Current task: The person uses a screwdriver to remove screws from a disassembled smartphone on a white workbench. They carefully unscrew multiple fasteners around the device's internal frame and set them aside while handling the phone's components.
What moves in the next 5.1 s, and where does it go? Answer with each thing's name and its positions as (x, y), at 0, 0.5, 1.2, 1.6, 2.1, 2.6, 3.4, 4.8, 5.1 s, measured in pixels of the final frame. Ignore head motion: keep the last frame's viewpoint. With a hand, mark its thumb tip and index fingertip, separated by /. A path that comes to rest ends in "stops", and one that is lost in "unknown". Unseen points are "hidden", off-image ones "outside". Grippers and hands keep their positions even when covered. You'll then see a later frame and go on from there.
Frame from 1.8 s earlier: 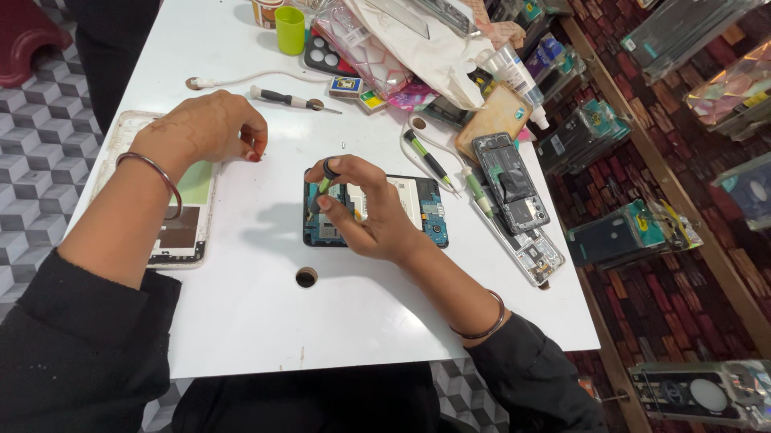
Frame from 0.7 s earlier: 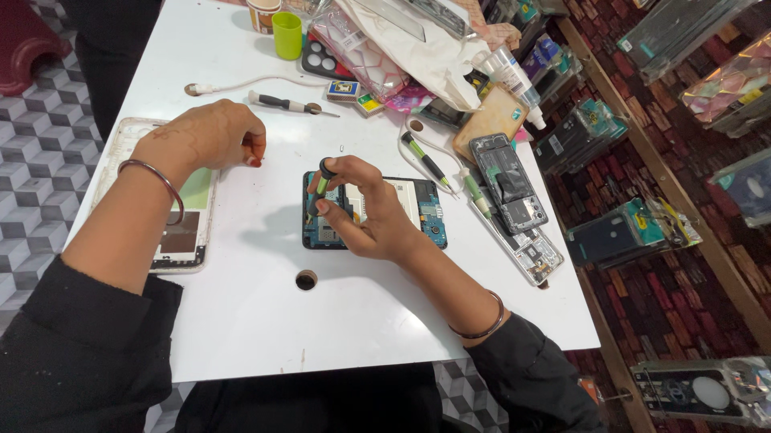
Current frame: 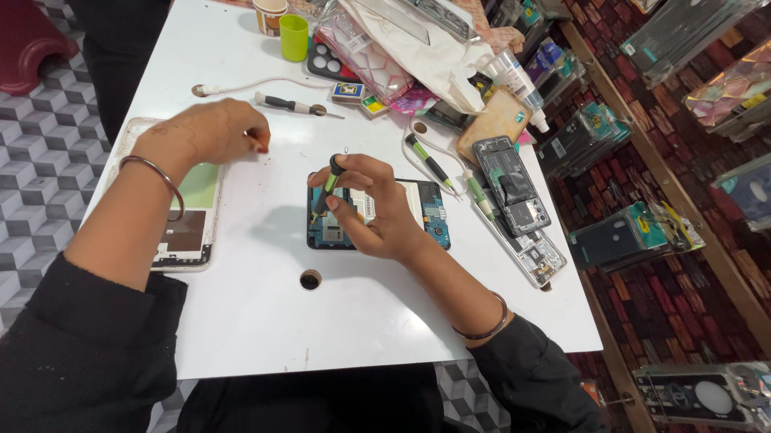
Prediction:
green and black precision screwdriver: (328, 188) (323, 184) (323, 188) (325, 188) (319, 189) (316, 193) (321, 187) (368, 160) (367, 168)
left hand: (259, 153)/(258, 148) (233, 135)/(229, 126) (240, 130)/(232, 124) (251, 119)/(237, 118) (310, 197)/(304, 197) (298, 223)/(291, 215) (302, 223)/(301, 217) (332, 184)/(331, 180) (345, 175)/(353, 164)
right hand: (334, 199)/(339, 163) (329, 200)/(338, 163) (320, 195)/(333, 163) (318, 197)/(332, 165) (326, 204)/(325, 182) (322, 206)/(316, 169) (321, 208)/(328, 165) (366, 171)/(373, 141) (350, 168)/(366, 132)

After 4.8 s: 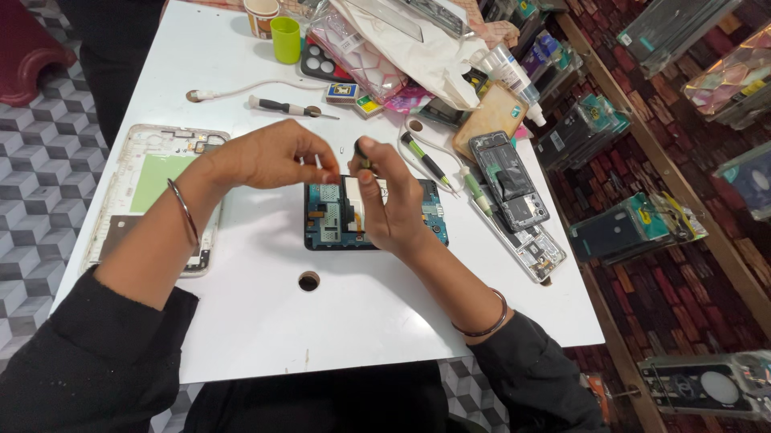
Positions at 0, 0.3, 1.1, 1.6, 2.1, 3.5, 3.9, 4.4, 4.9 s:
green and black precision screwdriver: (364, 160) (364, 168) (365, 185) (361, 199) (372, 194) (443, 130) (355, 153) (299, 158) (444, 87)
left hand: (330, 184)/(329, 180) (343, 175)/(350, 164) (335, 186)/(338, 176) (334, 192)/(335, 183) (344, 178)/(340, 176) (390, 261)/(398, 207) (404, 249)/(393, 196) (396, 255)/(404, 225) (406, 251)/(382, 186)
right hand: (363, 170)/(369, 140) (347, 168)/(362, 132) (352, 175)/(341, 166) (364, 183)/(338, 170) (352, 176)/(345, 165) (432, 126)/(430, 117) (334, 158)/(336, 147) (290, 168)/(288, 160) (441, 121)/(451, 59)

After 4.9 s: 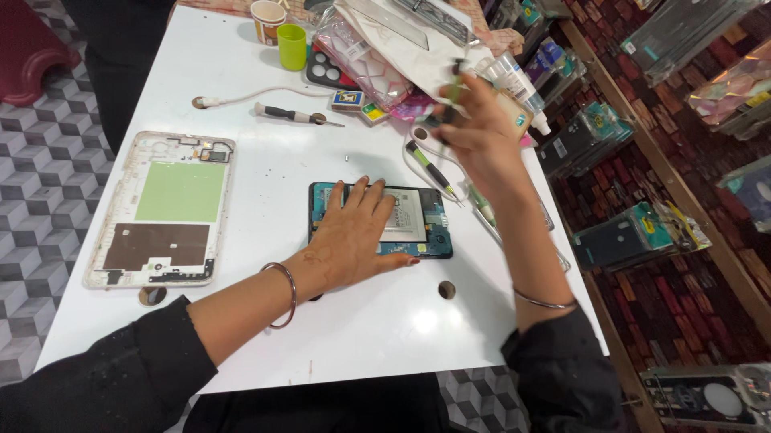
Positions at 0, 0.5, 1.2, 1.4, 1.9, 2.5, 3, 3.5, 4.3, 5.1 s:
green and black precision screwdriver: (451, 99) (486, 160) (470, 171) (468, 173) (467, 171) (464, 180) (466, 183) stops
left hand: (412, 263)/(388, 197) (395, 275)/(385, 205) (421, 286)/(429, 235) (422, 285)/(428, 235) (419, 271)/(427, 236) (418, 271)/(431, 230) (418, 270)/(429, 232) (415, 268)/(432, 236) (420, 267)/(431, 228) (422, 267)/(429, 230)
right hand: (447, 132)/(458, 70) (471, 172)/(517, 125) (454, 183)/(493, 135) (452, 184)/(487, 138) (450, 183)/(487, 137) (460, 177)/(491, 144) (456, 188)/(491, 154) (465, 192)/(504, 155) (452, 202)/(500, 151) (453, 202)/(497, 156)

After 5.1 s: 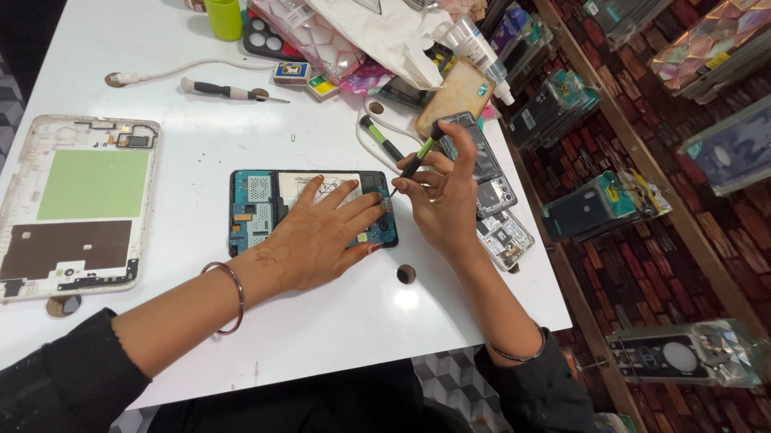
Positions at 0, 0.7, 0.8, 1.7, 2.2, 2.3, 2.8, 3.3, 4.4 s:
left hand: (372, 248)/(380, 209) (373, 245)/(378, 211) (373, 246)/(378, 212) (371, 245)/(380, 209) (370, 245)/(381, 210) (372, 245)/(382, 209) (372, 244)/(381, 210) (372, 246)/(381, 210) (364, 220)/(374, 216)
right hand: (402, 177)/(443, 126) (400, 180)/(440, 130) (396, 182)/(435, 129) (392, 201)/(383, 169) (396, 198)/(389, 177) (394, 200)/(386, 178) (394, 200)/(389, 181) (396, 201)/(393, 183) (413, 173)/(462, 121)

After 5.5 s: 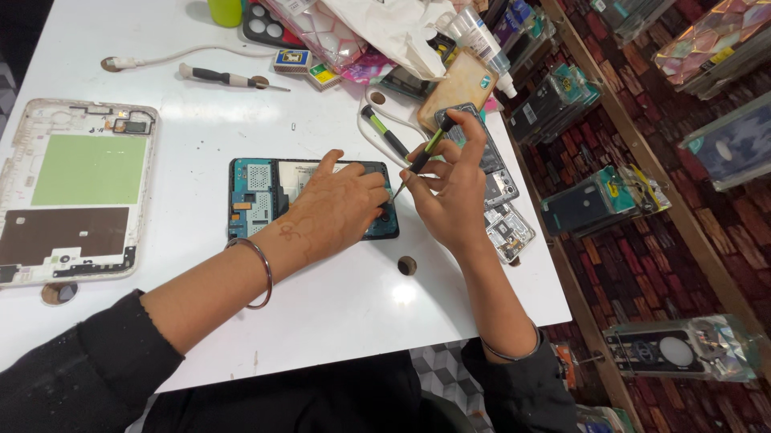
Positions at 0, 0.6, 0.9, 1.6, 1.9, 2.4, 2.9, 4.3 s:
left hand: (375, 217)/(379, 207) (380, 214)/(381, 199) (373, 200)/(373, 206) (196, 132)/(200, 136) (201, 133)/(196, 129) (212, 152)/(200, 142) (214, 138)/(198, 130) (179, 119)/(180, 116)

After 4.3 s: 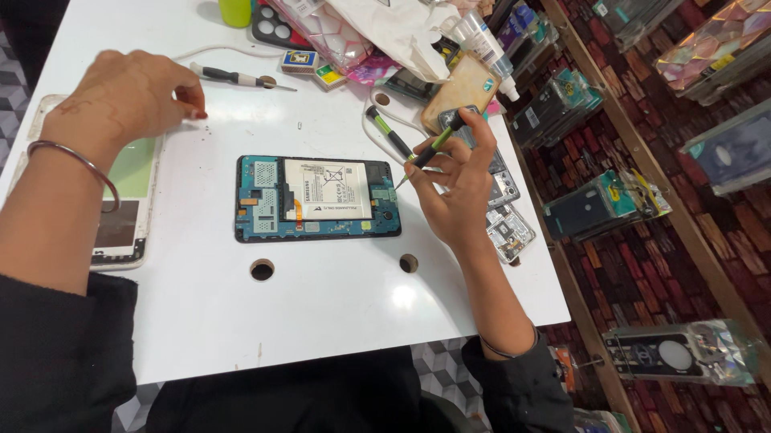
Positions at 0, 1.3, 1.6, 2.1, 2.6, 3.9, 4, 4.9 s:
green and black precision screwdriver: (431, 149) (445, 138) (431, 140) stops
left hand: (191, 113)/(192, 111) (369, 221)/(375, 185) (378, 237)/(388, 195) (383, 236)/(388, 196) (379, 236)/(384, 200) (386, 232)/(387, 192) stops
right hand: (412, 165)/(463, 112) (416, 157)/(498, 101) (405, 168)/(465, 100) (404, 168)/(458, 100) (394, 163)/(441, 110) (406, 156)/(447, 107) (413, 162)/(447, 109) (423, 154)/(449, 109)

